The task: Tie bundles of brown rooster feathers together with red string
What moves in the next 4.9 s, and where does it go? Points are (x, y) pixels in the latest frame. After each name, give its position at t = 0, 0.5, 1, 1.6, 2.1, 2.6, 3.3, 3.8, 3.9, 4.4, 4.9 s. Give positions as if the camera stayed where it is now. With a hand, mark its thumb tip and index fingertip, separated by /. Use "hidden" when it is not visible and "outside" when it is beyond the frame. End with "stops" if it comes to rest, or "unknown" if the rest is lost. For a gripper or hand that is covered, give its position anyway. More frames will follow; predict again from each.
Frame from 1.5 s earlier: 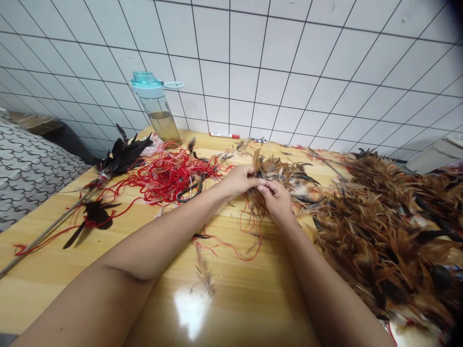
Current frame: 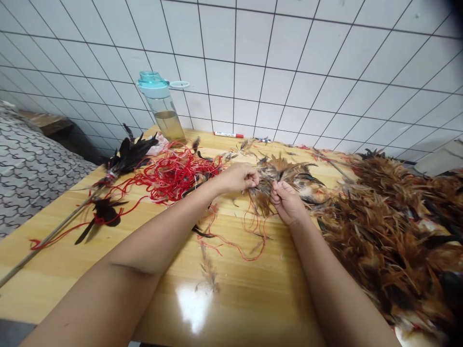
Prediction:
small brown feather bundle: (280, 172) (279, 171) (270, 170) (273, 171) (280, 171) (282, 171) (279, 170) (277, 170) (275, 170) stops
left hand: (254, 185)/(258, 186) (255, 180)/(256, 180) (269, 180)/(263, 178) (267, 184)/(266, 181) (252, 184)/(256, 183) (253, 186)/(256, 186) (256, 181)/(256, 180) (262, 178)/(256, 177) (262, 178)/(254, 177) (269, 183)/(263, 183) (267, 184)/(267, 182)
right hand: (273, 183)/(277, 189) (276, 184)/(277, 190) (271, 183)/(269, 190) (265, 187)/(263, 194) (274, 182)/(272, 190) (276, 182)/(273, 190) unknown

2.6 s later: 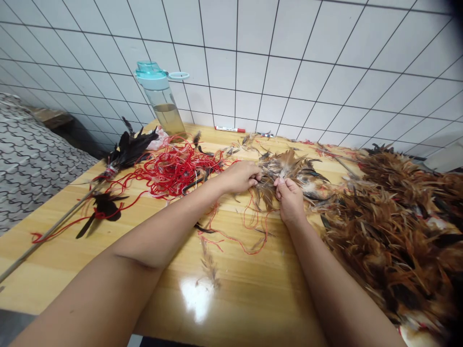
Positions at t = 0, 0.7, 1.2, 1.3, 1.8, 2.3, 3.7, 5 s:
small brown feather bundle: (285, 166) (282, 166) (280, 165) (279, 166) (274, 166) (275, 167) (266, 164) (269, 168)
left hand: (255, 182)/(259, 182) (259, 176)/(258, 175) (264, 173)/(258, 173) (264, 173)/(257, 172) (271, 178)/(266, 178) (270, 180)/(270, 178) (272, 176)/(265, 179) (272, 184)/(268, 182)

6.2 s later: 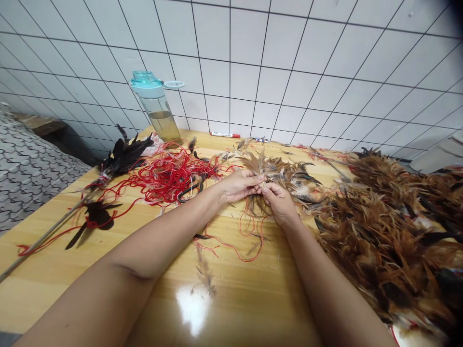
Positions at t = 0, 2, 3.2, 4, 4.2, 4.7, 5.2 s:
left hand: (268, 179)/(262, 186) (272, 179)/(265, 183) (268, 179)/(262, 184) (268, 183)/(263, 186) (267, 183)/(261, 183) (263, 191)/(263, 189) (270, 186)/(263, 187)
right hand: (261, 187)/(259, 193) (276, 181)/(270, 184) (265, 186)/(262, 191) (262, 187)/(259, 194) (261, 187)/(257, 190) (259, 190)/(256, 192) (261, 188)/(259, 195)

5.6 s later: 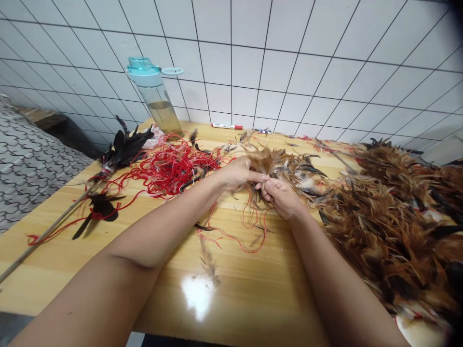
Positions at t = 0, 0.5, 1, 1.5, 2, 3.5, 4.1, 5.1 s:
small brown feather bundle: (264, 163) (271, 165) (286, 160) (281, 160) (277, 161) (275, 165) (272, 163) (271, 164)
left hand: (274, 181)/(267, 180) (276, 181)/(271, 181) (253, 183)/(261, 185) (265, 164)/(256, 167) (274, 172)/(266, 174) (270, 170)/(267, 167) (274, 179)/(269, 180) (273, 180)/(271, 180)
right hand: (265, 182)/(257, 189) (267, 180)/(270, 187) (279, 172)/(282, 180) (276, 172)/(273, 180) (271, 175)/(269, 182) (265, 179)/(264, 184) (268, 180)/(267, 186) (270, 183)/(264, 186)

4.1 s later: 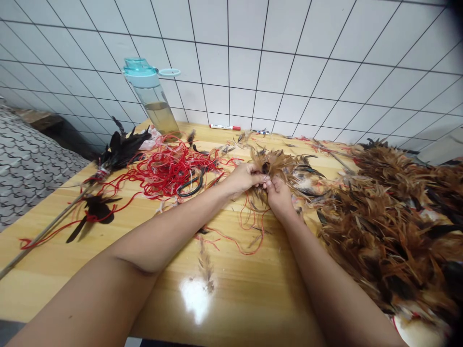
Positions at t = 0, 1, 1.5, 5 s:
left hand: (272, 180)/(267, 181) (270, 181)/(269, 181) (267, 180)/(266, 178) (264, 172)/(263, 170)

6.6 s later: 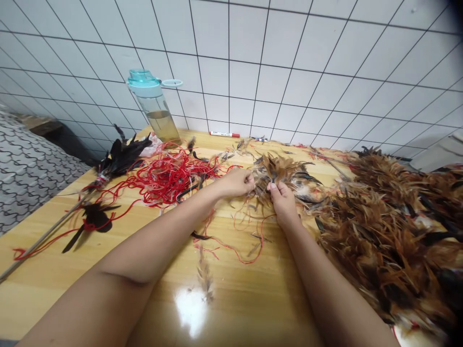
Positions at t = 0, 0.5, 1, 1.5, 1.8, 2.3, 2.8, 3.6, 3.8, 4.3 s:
small brown feather bundle: (272, 172) (272, 172) (272, 173) (269, 173) (268, 175) (260, 170) (259, 173) (265, 175) (261, 174) (255, 166)
left hand: (253, 189)/(251, 189) (263, 182)/(261, 181) (264, 184)/(263, 182) (268, 187)/(265, 189) (268, 191)/(266, 190) (268, 186)/(264, 182) (270, 189)/(264, 182) (269, 193)/(266, 190) (270, 193)/(265, 192) (266, 177)/(258, 184)

